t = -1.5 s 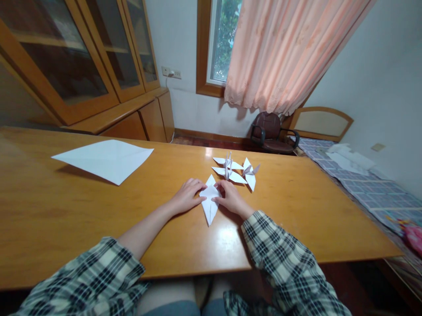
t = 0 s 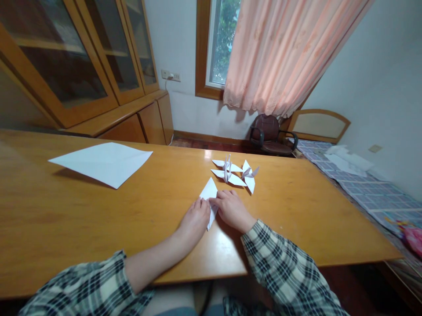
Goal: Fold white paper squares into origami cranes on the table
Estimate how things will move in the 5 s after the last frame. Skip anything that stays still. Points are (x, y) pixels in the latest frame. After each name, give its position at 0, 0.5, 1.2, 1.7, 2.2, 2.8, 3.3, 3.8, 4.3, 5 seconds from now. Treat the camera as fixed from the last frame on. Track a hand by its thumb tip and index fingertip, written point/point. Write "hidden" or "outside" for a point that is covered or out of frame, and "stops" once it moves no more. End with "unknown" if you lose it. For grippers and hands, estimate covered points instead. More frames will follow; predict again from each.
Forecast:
left hand: (201, 212)/(209, 203) (201, 211)/(208, 202) (202, 210)/(208, 202) (200, 210)/(208, 201) (200, 210)/(208, 202) (202, 200)/(205, 197) (203, 194)/(207, 190) (206, 197)/(212, 197) (206, 196)/(206, 201) (203, 220)/(201, 207)
right hand: (216, 204)/(212, 206) (218, 203)/(212, 204) (225, 203)/(219, 204) (225, 202)/(221, 205) (218, 204)/(213, 205) (218, 199)/(218, 200) (218, 196)/(217, 194) (218, 198)/(215, 198) (223, 201)/(219, 201) (221, 219)/(217, 204)

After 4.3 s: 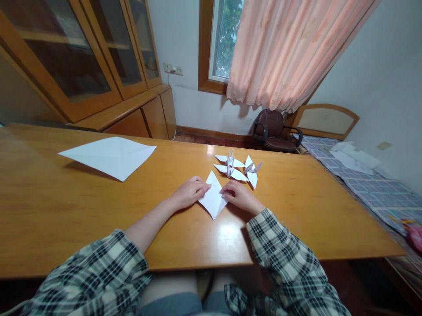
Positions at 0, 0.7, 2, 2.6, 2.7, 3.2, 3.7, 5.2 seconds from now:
left hand: (209, 189)/(209, 194) (205, 212)/(203, 201) (204, 203)/(204, 194) (202, 192)/(207, 188) (204, 191)/(207, 189) (209, 186)/(205, 189) (208, 182)/(208, 183) (205, 186)/(210, 182)
right hand: (225, 195)/(221, 195) (223, 212)/(219, 198) (222, 192)/(222, 194) (219, 198)/(220, 195) (221, 196)/(219, 193) (225, 187)/(226, 191) (222, 187)/(221, 185) (221, 181)/(216, 178)

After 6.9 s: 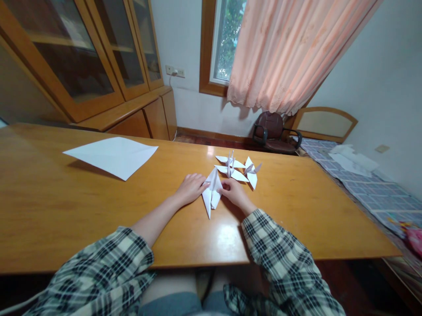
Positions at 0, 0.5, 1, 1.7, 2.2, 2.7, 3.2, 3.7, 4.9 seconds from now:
left hand: (209, 184)/(204, 187) (207, 190)/(204, 189) (209, 189)/(205, 189) (210, 188)/(208, 188) (209, 186)/(209, 187) (211, 185)/(211, 187) (211, 187)/(211, 189) (205, 191)/(206, 193) (208, 193)/(204, 193)
right hand: (219, 190)/(219, 188) (218, 190)/(221, 190) (217, 191)/(221, 191) (216, 184)/(218, 189) (217, 183)/(214, 184) (218, 183)/(214, 184) (217, 183)/(214, 184) (223, 193)/(220, 194) (217, 198)/(219, 198)

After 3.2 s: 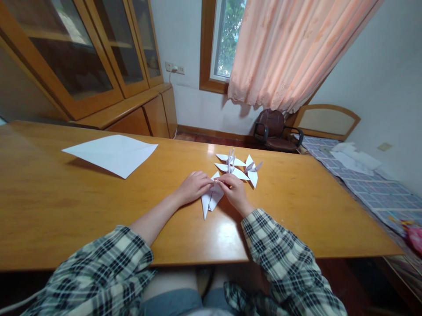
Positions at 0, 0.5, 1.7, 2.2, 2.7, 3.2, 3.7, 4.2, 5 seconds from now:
left hand: (211, 186)/(211, 187) (205, 190)/(206, 192) (208, 192)/(205, 191) (211, 202)/(205, 192) (212, 216)/(207, 194) (207, 197)/(205, 192) (207, 185)/(204, 185) (208, 188)/(208, 186) (213, 204)/(213, 179)
right hand: (218, 181)/(215, 182) (224, 192)/(221, 192) (218, 197)/(219, 196) (215, 202)/(218, 194) (216, 214)/(219, 194) (223, 197)/(219, 195) (223, 186)/(222, 189) (222, 189)/(223, 187) (221, 191)/(220, 186)

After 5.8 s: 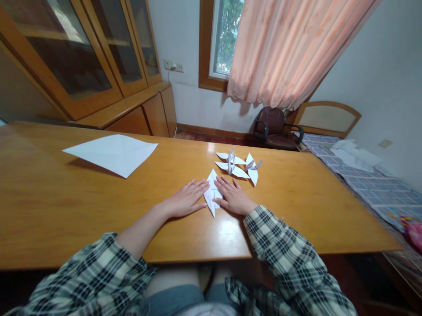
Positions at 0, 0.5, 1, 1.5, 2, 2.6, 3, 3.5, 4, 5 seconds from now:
partly folded white origami paper: (212, 191) (212, 191) (213, 192) (214, 191) (213, 191) (213, 192) (212, 191) (210, 186) (193, 187) (212, 186)
left hand: (207, 205)/(212, 187) (208, 205)/(213, 189) (210, 201)/(213, 187) (216, 216)/(213, 187) (205, 203)/(211, 187) (207, 195)/(210, 183) (207, 192)/(207, 172) (208, 188)/(205, 168) (202, 180)/(209, 181) (211, 185)/(209, 190)
right hand: (214, 200)/(214, 182) (215, 205)/(213, 187) (214, 206)/(213, 188) (216, 209)/(215, 190) (228, 192)/(225, 188) (221, 189)/(225, 192) (220, 187)/(224, 191) (221, 188)/(223, 190) (218, 180)/(214, 174) (222, 172)/(223, 182)

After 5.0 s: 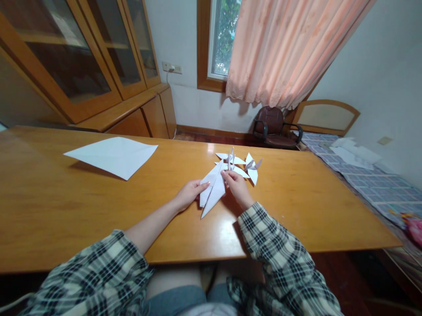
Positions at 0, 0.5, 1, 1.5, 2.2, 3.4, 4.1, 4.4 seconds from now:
partly folded white origami paper: (212, 186) (207, 178) (214, 176) (217, 172) (213, 168) (210, 175) (212, 173) (209, 178)
left hand: (212, 185)/(209, 190) (205, 177)/(204, 185) (205, 177)/(212, 183) (211, 182)/(209, 182) (210, 186)/(209, 183) (200, 174)/(199, 178) (206, 178)/(209, 175) (206, 176)/(207, 174)
right hand: (222, 172)/(223, 182) (216, 180)/(220, 178) (216, 179)/(220, 182) (217, 179)/(220, 174) (213, 181)/(209, 177) (221, 175)/(218, 178) (215, 181)/(209, 175) (223, 180)/(213, 177)

